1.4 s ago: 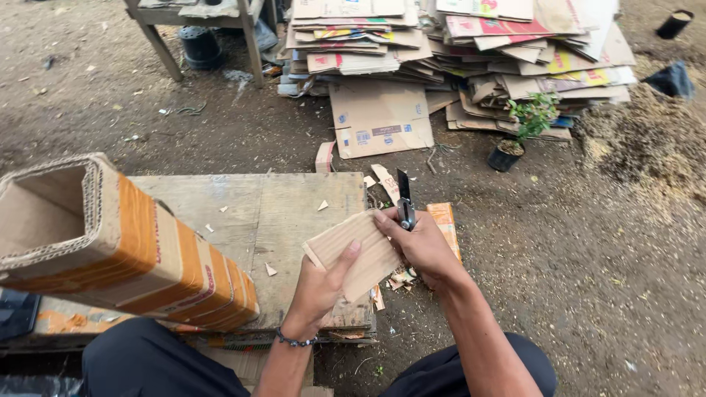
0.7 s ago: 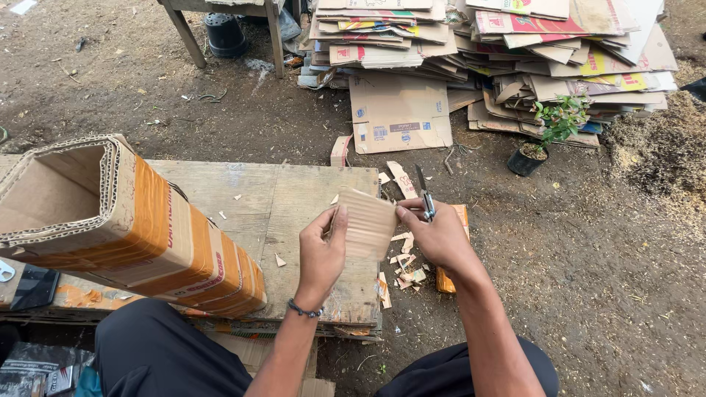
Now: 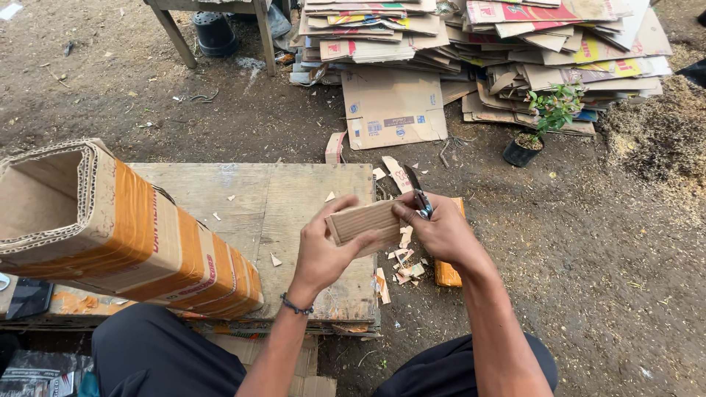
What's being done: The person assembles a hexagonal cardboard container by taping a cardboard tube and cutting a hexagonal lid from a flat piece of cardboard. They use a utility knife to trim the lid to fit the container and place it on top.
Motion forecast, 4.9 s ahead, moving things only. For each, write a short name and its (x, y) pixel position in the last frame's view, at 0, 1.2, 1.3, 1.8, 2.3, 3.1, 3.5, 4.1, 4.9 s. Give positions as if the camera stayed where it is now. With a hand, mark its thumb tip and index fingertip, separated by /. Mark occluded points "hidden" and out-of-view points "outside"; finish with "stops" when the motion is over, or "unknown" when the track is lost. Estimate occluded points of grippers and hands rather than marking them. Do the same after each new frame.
small flat cardboard lid piece: (365, 226) (343, 240) (353, 240) (360, 241) (345, 225) (354, 210) (367, 213) (347, 209) (338, 220)
silver utility knife with dark blade: (420, 200) (443, 211) (438, 214) (425, 202) (430, 201) (403, 219) (405, 224) (431, 216) (454, 198)
left hand: (366, 229)/(348, 207) (342, 232)/(338, 226) (352, 236)/(347, 236) (363, 240)/(360, 240) (329, 215)/(330, 208) (365, 213)/(362, 200) (384, 220)/(377, 205) (369, 217)/(359, 200) (343, 220)/(349, 204)
right hand: (397, 208)/(391, 210) (423, 203)/(437, 232) (424, 198)/(425, 220) (388, 203)/(384, 209) (404, 200)/(393, 204) (396, 207)/(408, 220) (388, 215)/(409, 223) (440, 193)/(412, 217) (424, 191)/(425, 199)

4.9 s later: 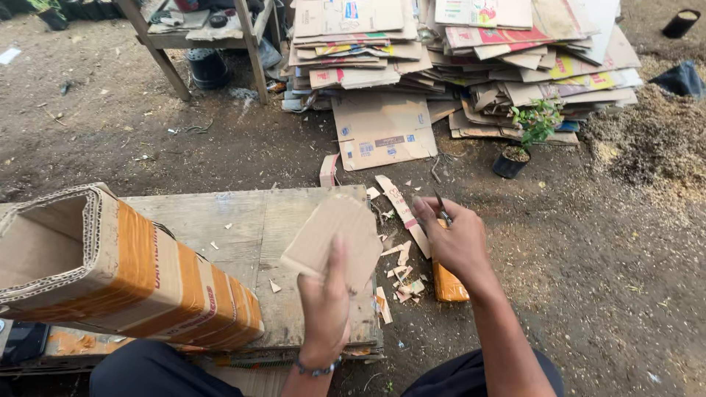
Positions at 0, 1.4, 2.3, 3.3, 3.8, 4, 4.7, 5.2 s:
small flat cardboard lid piece: (334, 243) (327, 253) (366, 234) (336, 253) (330, 249) (325, 251) (329, 250) (331, 250)
silver utility knife with dark blade: (445, 214) (491, 191) (433, 223) (396, 237) (374, 242) (358, 250) (348, 252) (349, 250)
left hand: (339, 242)/(344, 226) (337, 248)/(334, 228) (383, 254)/(375, 231) (331, 238)/(326, 226) (333, 239)/(325, 230) (328, 237)/(321, 228) (331, 246)/(334, 239) (333, 246)/(336, 240)
right hand: (415, 210)/(417, 217) (459, 172)/(461, 176) (397, 221)/(391, 222) (365, 250)/(367, 249) (372, 252)/(378, 263) (357, 258)/(367, 262) (348, 263)/(360, 269) (352, 261)/(361, 267)

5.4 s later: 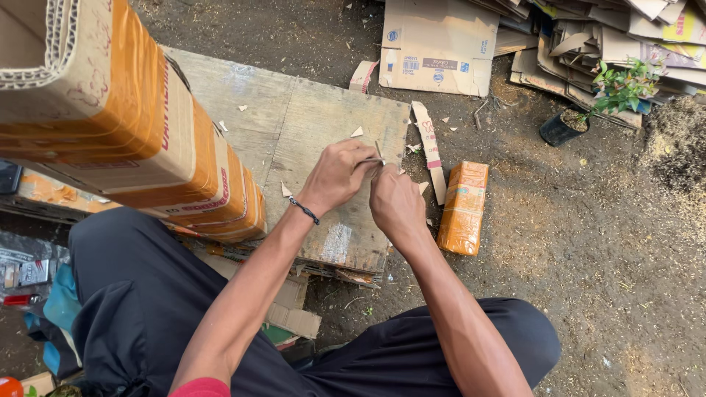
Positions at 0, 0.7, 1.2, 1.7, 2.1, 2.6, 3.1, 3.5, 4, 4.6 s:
small flat cardboard lid piece: (365, 164) (359, 164) (355, 158) (353, 165) (354, 162) (364, 170) (368, 177) (318, 278) (342, 156) (128, 42)
silver utility knife with dark blade: (383, 162) (377, 165) (373, 166) (368, 169) (371, 175) (367, 173) (349, 178) (329, 184) stops
left hand: (372, 160)/(378, 156) (367, 164)/(372, 157) (362, 158)/(367, 150) (357, 167)/(360, 163) (356, 165)/(360, 160) (364, 166)/(367, 167) (342, 157)/(372, 157) (326, 298)/(335, 247) (10, 255)/outside outside
right hand: (379, 175)/(387, 183) (375, 177)/(383, 187) (372, 178)/(380, 186) (369, 183)/(377, 188) (373, 191)/(382, 196) (366, 189)/(373, 185) (333, 196)/(340, 163) (389, 168)/(396, 161) (381, 142)/(395, 68) outside/(191, 1)

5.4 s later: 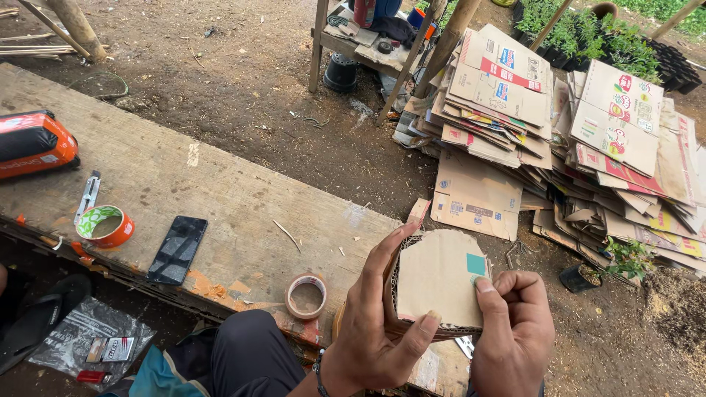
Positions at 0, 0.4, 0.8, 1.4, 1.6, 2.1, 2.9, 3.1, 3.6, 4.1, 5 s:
small flat cardboard lid piece: (441, 279) (441, 277) (438, 278) (440, 281) (449, 283) (451, 289) (444, 283) (458, 281) outside (446, 392) (461, 342)
silver utility knife with dark blade: (466, 345) (466, 345) (466, 345) (466, 345) (466, 345) (466, 345) (466, 345) (466, 345) (466, 345) (468, 354) (481, 360)
left hand: (432, 314)/(397, 226) (431, 313)/(404, 234) (400, 300)/(417, 268) (408, 312)/(439, 291) (411, 309)/(441, 294) (421, 326)/(440, 258) (414, 321)/(397, 221) (407, 326)/(400, 212) outside outside/(456, 387) (467, 341)/(470, 334)
right hand: (488, 282)/(495, 288) (485, 280)/(493, 285) (478, 280)/(486, 287) (476, 283)/(465, 286) (476, 288)/(468, 293) (478, 285)/(456, 237) (450, 233)/(445, 242) (494, 236)/(483, 240) outside (462, 357)/(479, 337) (473, 365)/(476, 370)

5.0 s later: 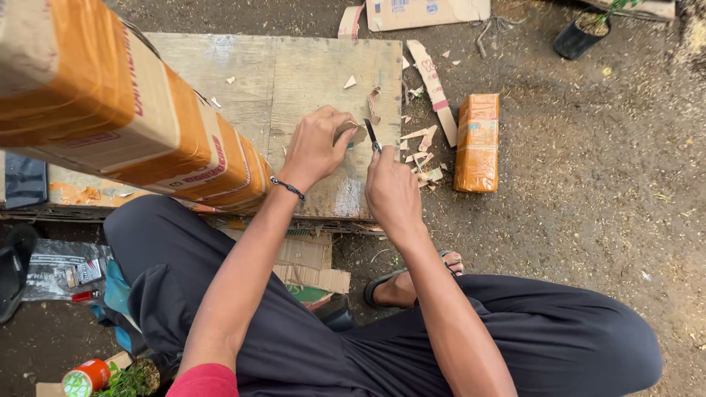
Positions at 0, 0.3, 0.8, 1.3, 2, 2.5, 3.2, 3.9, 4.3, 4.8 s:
small flat cardboard lid piece: (347, 132) (348, 131) (350, 133) (348, 132) (345, 133) (346, 138) (342, 129) (357, 135) (346, 134) (365, 157)
silver utility knife with dark blade: (375, 144) (369, 146) (371, 146) (367, 141) (363, 136) (365, 140) (362, 140) (417, 120) (410, 120) (443, 132)
left hand: (355, 128)/(358, 118) (353, 130)/(356, 122) (354, 134)/(359, 126) (353, 132)/(360, 124) (352, 136)/(355, 124) (349, 136)/(354, 125) (345, 124)/(346, 111) (365, 149)/(362, 115) (373, 139)/(370, 134) (387, 151)/(384, 136)
right hand: (372, 154)/(382, 161) (365, 156)/(376, 164) (368, 153)/(377, 162) (365, 148)/(375, 157) (361, 144)/(369, 152) (362, 146)/(372, 154) (360, 142)/(368, 151) (393, 124)/(392, 135) (387, 120)/(384, 131) (416, 122)/(412, 135)

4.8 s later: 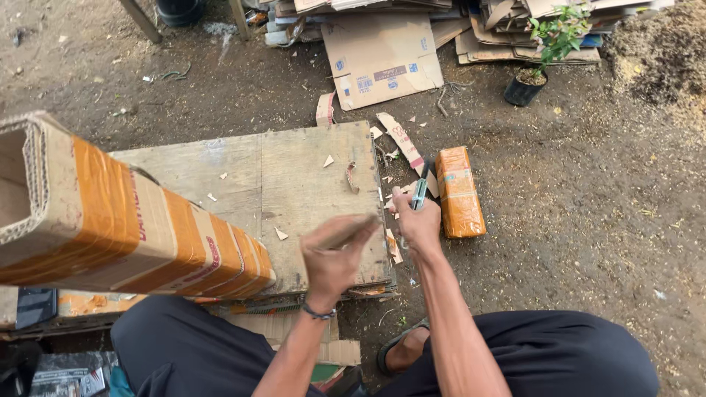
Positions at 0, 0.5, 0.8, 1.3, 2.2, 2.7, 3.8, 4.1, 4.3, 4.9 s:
small flat cardboard lid piece: (347, 233) (334, 201) (352, 217) (332, 211) (340, 197) (356, 181) (372, 201) (353, 198) (351, 196) (329, 195)
silver utility knife with dark blade: (419, 194) (388, 192) (396, 195) (380, 204) (361, 208) (381, 175) (454, 127) (431, 144) (406, 154) (356, 191)
left hand: (366, 224)/(361, 212) (327, 199)/(337, 184) (323, 219)/(330, 196) (333, 204)/(327, 192) (344, 197)/(341, 189) (363, 179)/(363, 171) (387, 194)/(389, 187) (349, 182)/(358, 183) (353, 176)/(348, 170) (333, 192)/(329, 184)
right hand: (392, 190)/(391, 202) (363, 199)/(365, 197) (370, 205)/(371, 204) (368, 203)/(374, 205) (359, 213)/(366, 219) (386, 190)/(399, 189) (418, 125)/(415, 133) (403, 153)/(413, 141) (374, 172)/(373, 165) (356, 198)/(369, 203)

